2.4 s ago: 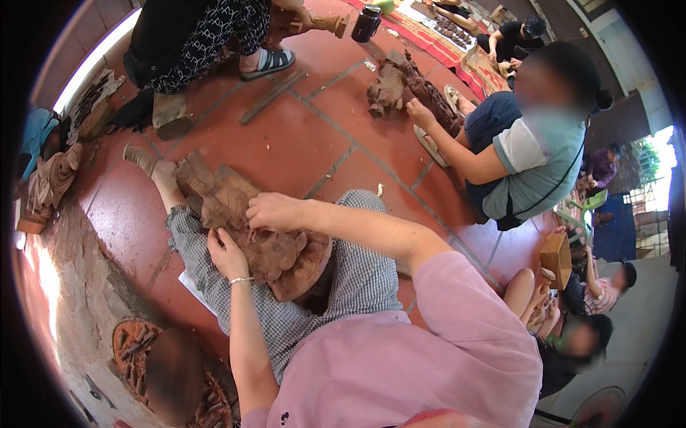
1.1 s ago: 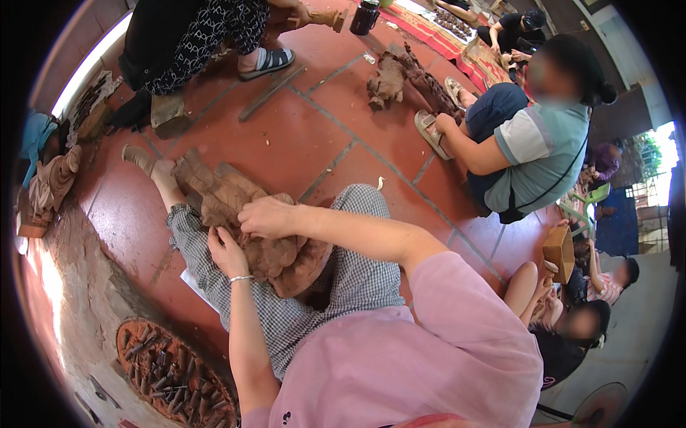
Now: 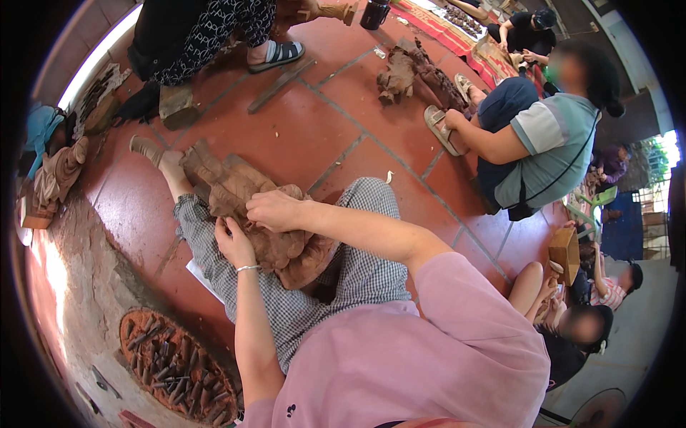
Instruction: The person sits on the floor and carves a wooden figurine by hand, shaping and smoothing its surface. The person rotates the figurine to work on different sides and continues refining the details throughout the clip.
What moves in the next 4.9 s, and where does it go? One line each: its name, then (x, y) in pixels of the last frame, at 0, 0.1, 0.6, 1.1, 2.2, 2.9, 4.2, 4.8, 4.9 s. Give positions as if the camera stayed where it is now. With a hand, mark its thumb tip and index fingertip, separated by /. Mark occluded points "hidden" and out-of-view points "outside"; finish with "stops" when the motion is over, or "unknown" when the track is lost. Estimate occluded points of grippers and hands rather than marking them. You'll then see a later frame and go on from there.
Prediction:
small folded sandpaper strip: (249, 224) (249, 225) (260, 220) (260, 216) (259, 219) (251, 222) (258, 217) (265, 215) (263, 216)

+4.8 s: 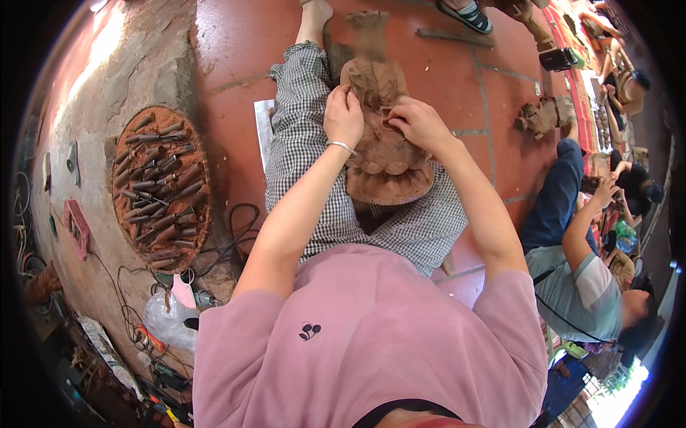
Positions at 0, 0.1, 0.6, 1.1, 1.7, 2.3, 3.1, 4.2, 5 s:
small folded sandpaper strip: (386, 119) (384, 118) (367, 111) (366, 103) (379, 112) (371, 107) (383, 110) (384, 110) (389, 110)
right hand: (390, 122)/(391, 118) (388, 120)/(390, 117) (371, 112)/(371, 111) (369, 113)/(373, 115) (391, 118)/(390, 114) (383, 118)/(384, 114) (392, 117)/(394, 113) (397, 117)/(397, 112) (397, 121)/(398, 115)

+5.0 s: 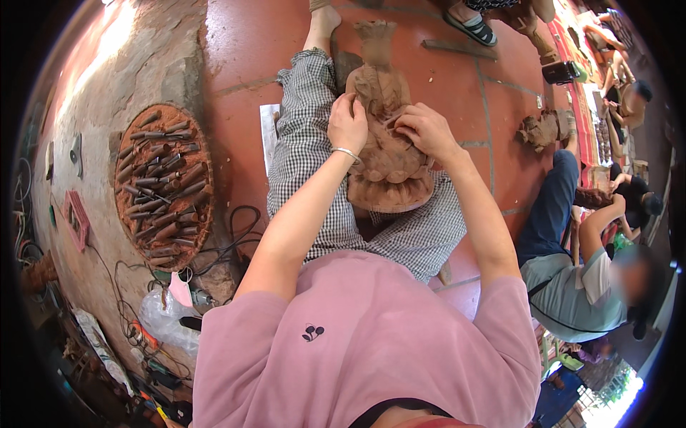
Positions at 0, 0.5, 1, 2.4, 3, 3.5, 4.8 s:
left hand: (356, 102)/(351, 96) (355, 101)/(351, 96) (354, 101)/(350, 96) (355, 102)/(350, 96) (355, 103)/(350, 96) (355, 103)/(351, 97) (383, 124)/(379, 118)
right hand: (398, 130)/(398, 125) (387, 131)/(388, 126) (397, 137)/(399, 132) (393, 134)/(392, 128) (396, 133)/(396, 128) (396, 133)/(397, 127) (418, 126)/(422, 115)

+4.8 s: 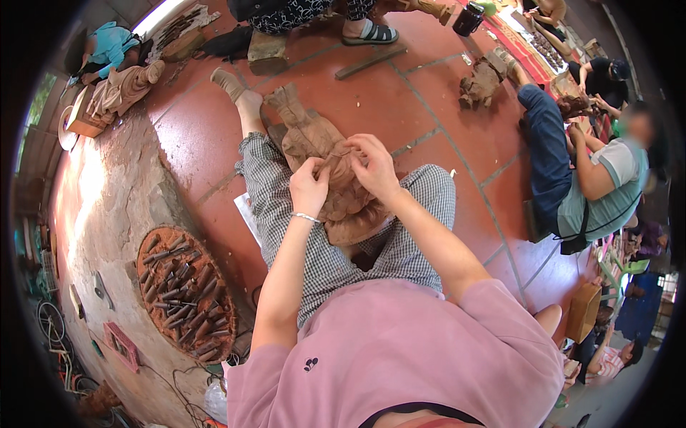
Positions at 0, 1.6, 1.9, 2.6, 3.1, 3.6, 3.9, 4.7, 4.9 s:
small folded sandpaper strip: (339, 155) (342, 156) (342, 158) (343, 155) (346, 152) (342, 156) (342, 157) (340, 159) (336, 172)

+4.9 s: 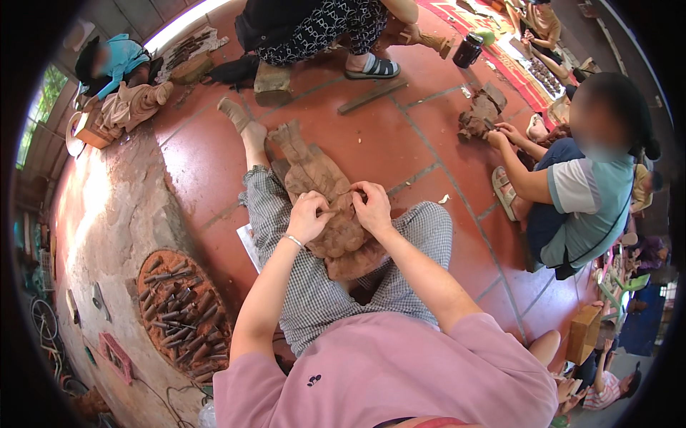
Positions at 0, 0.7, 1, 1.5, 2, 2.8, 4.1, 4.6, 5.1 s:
small folded sandpaper strip: (336, 209) (340, 205) (338, 201) (331, 202) (329, 203) (333, 193) (331, 198) (315, 203) (338, 205)
left hand: (330, 211)/(324, 209) (332, 211)/(330, 208) (333, 207)/(328, 207) (329, 207)/(323, 207) (329, 206)/(322, 208) (331, 198)/(326, 198) (326, 201)/(324, 201) (316, 207)/(307, 206) (338, 209)/(330, 208)
right hand: (355, 193)/(356, 189) (353, 193)/(353, 188) (350, 194)/(351, 190) (372, 194)/(367, 194) (358, 196)/(354, 195) (352, 197)/(354, 185) (353, 194)/(356, 185) stops

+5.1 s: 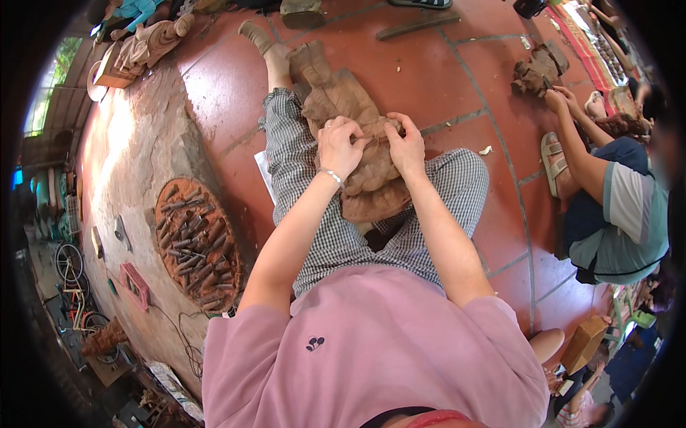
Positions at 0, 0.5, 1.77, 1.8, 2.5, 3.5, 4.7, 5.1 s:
small folded sandpaper strip: (363, 138) (363, 142) (342, 154) (345, 154) (365, 146) (361, 150) stops
left hand: (363, 142)/(354, 140) (361, 145)/(349, 144) (339, 160)/(329, 156) (343, 159)/(333, 156) (363, 151)/(352, 150) (361, 154)/(349, 153) stops

